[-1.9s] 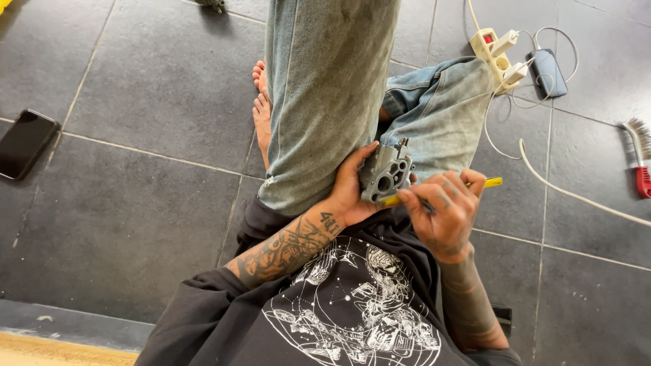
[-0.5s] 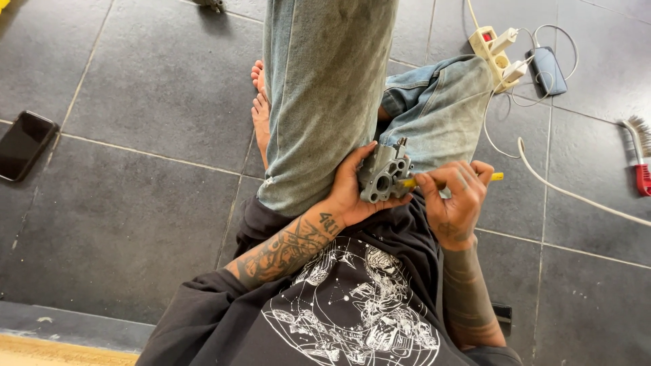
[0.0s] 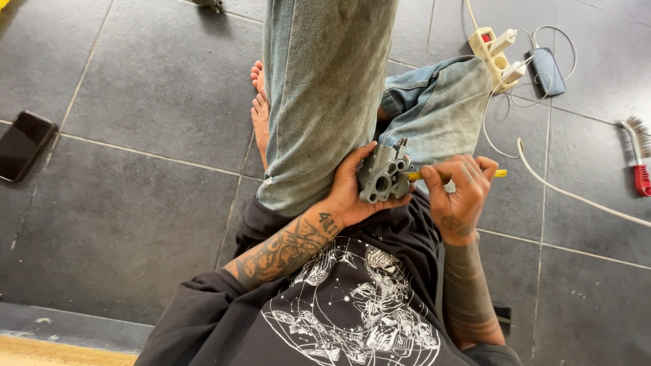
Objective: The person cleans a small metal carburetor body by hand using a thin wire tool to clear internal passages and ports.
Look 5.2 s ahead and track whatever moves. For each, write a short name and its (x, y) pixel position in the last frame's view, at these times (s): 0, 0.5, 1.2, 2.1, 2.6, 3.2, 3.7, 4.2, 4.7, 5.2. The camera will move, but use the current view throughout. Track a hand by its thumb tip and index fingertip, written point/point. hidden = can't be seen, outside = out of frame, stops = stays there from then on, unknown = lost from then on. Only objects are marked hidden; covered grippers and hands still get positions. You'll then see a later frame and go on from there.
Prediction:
thin yellow-handled tool: (454, 175) (453, 169) (451, 164) (436, 170) (433, 174) (425, 189) (430, 189) (441, 189) (444, 192) (440, 196)
right hand: (417, 166)/(429, 178) (418, 157)/(429, 169) (408, 152)/(423, 166) (390, 168)/(407, 178) (384, 175)/(401, 185) (384, 186)/(397, 193) (387, 189)/(403, 194) (396, 188)/(408, 198) (406, 188)/(419, 199) (405, 190)/(416, 202)

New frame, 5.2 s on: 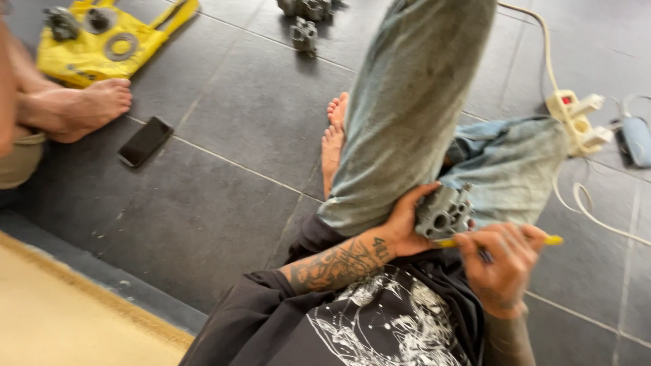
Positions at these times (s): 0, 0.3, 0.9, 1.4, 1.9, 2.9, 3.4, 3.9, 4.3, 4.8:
gray metal carburetor body: (445, 212) (434, 216) (436, 214) (435, 213) (436, 214) (441, 230) (443, 226) (445, 233) (449, 237) (453, 238)
thin yellow-handled tool: (496, 242) (497, 244) (490, 236) (501, 224) (499, 216) (511, 205) (527, 198) (526, 210) (541, 233) (529, 237)
left hand: (438, 184)/(468, 205) (433, 185)/(454, 203) (432, 185)/(454, 204) (433, 184)/(454, 203) (434, 185)/(450, 206) (450, 196)/(467, 219) (448, 194)/(467, 216) (450, 216)/(468, 211) (439, 214)/(463, 210) (434, 216)/(466, 212)
right hand: (459, 230)/(469, 243) (463, 225)/(471, 242) (460, 217)/(469, 234) (463, 206)/(475, 221) (454, 204)/(466, 217) (458, 207)/(476, 216) (465, 200)/(484, 211) (482, 205)/(498, 220) (497, 219)/(509, 237) (484, 221)/(498, 239)

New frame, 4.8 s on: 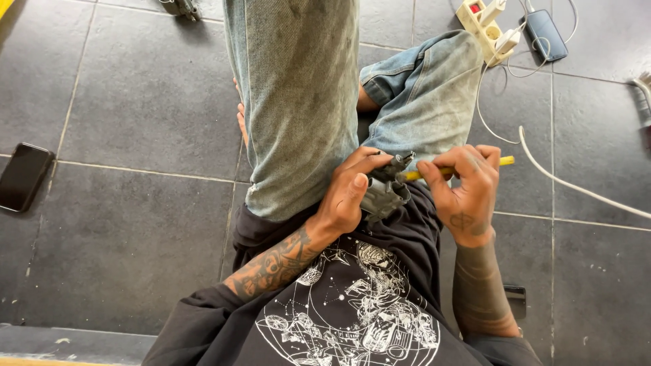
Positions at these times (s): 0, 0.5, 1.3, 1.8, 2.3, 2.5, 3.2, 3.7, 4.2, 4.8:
thin yellow-handled tool: (456, 169) (454, 169) (441, 179) (443, 174) (451, 183) (459, 181) (458, 196) (457, 199) (446, 192) (458, 205)
left hand: (358, 175)/(393, 158) (360, 173)/(394, 157) (362, 170)/(395, 156) (363, 168)/(396, 157) (364, 170)/(394, 160) (364, 172)/(394, 163) (369, 174)/(400, 164) (371, 174)/(398, 164) stops
right hand: (411, 164)/(428, 178) (411, 166)/(432, 170) (410, 171)/(429, 174) (409, 168)/(430, 169) (424, 175)/(444, 176) (431, 172)/(450, 176) (431, 189)/(454, 195) (434, 192)/(456, 201) (419, 189)/(445, 198) (431, 200)/(455, 208)

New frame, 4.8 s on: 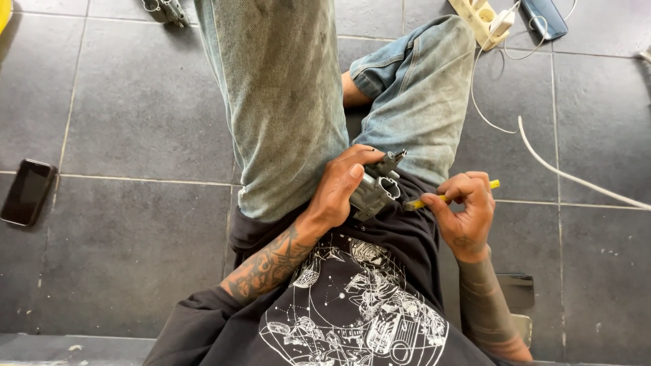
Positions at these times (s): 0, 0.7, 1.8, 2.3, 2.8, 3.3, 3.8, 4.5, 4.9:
thin yellow-handled tool: (452, 195) (429, 169) (436, 185) (437, 167) (437, 185) (445, 175) (445, 189) (435, 174) (452, 182)
right hand: (424, 191)/(448, 199) (397, 165)/(426, 170) (409, 184)/(438, 193) (405, 162)/(433, 169) (406, 184)/(435, 191) (416, 169)/(446, 177) (416, 187)/(446, 195) (406, 168)/(439, 175) (427, 172)/(456, 186)

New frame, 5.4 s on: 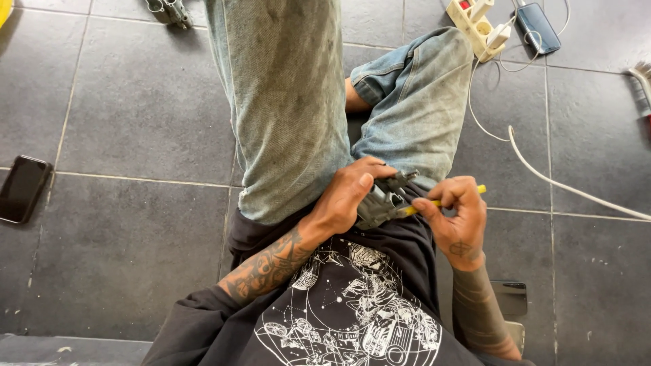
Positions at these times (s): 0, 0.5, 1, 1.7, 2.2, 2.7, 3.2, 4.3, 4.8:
thin yellow-handled tool: (441, 201) (456, 183) (443, 185) (462, 196) (453, 197) (450, 193) (456, 197) (443, 193) (446, 188)
right hand: (417, 196)/(447, 208) (424, 181)/(455, 193) (416, 177)/(443, 189) (425, 190)/(456, 203) (425, 190)/(454, 204) (421, 181)/(446, 195) (429, 183)/(456, 197) (413, 185)/(443, 199) (423, 178)/(451, 192)

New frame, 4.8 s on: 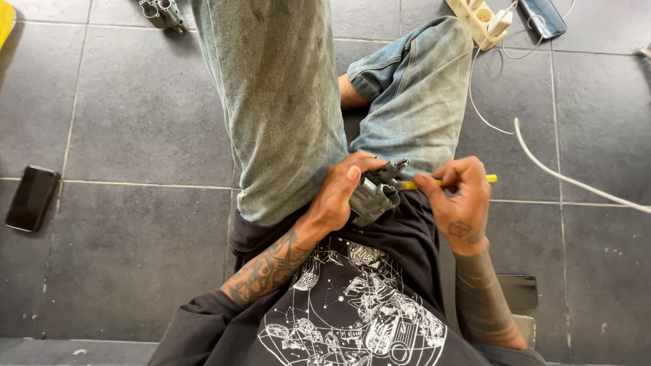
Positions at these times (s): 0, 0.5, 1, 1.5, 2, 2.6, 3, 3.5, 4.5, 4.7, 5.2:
thin yellow-handled tool: (446, 183) (432, 185) (450, 199) (436, 190) (444, 186) (451, 187) (448, 198) (429, 181) (441, 183) (450, 194) (455, 192)
right hand: (422, 173)/(451, 186) (400, 181)/(433, 193) (422, 192)/(453, 206) (405, 186)/(437, 198) (417, 177)/(447, 191) (426, 176)/(455, 190) (415, 193)/(448, 209) (400, 173)/(432, 187) (416, 172)/(447, 186) (426, 179)/(452, 194) (431, 180)/(458, 194)

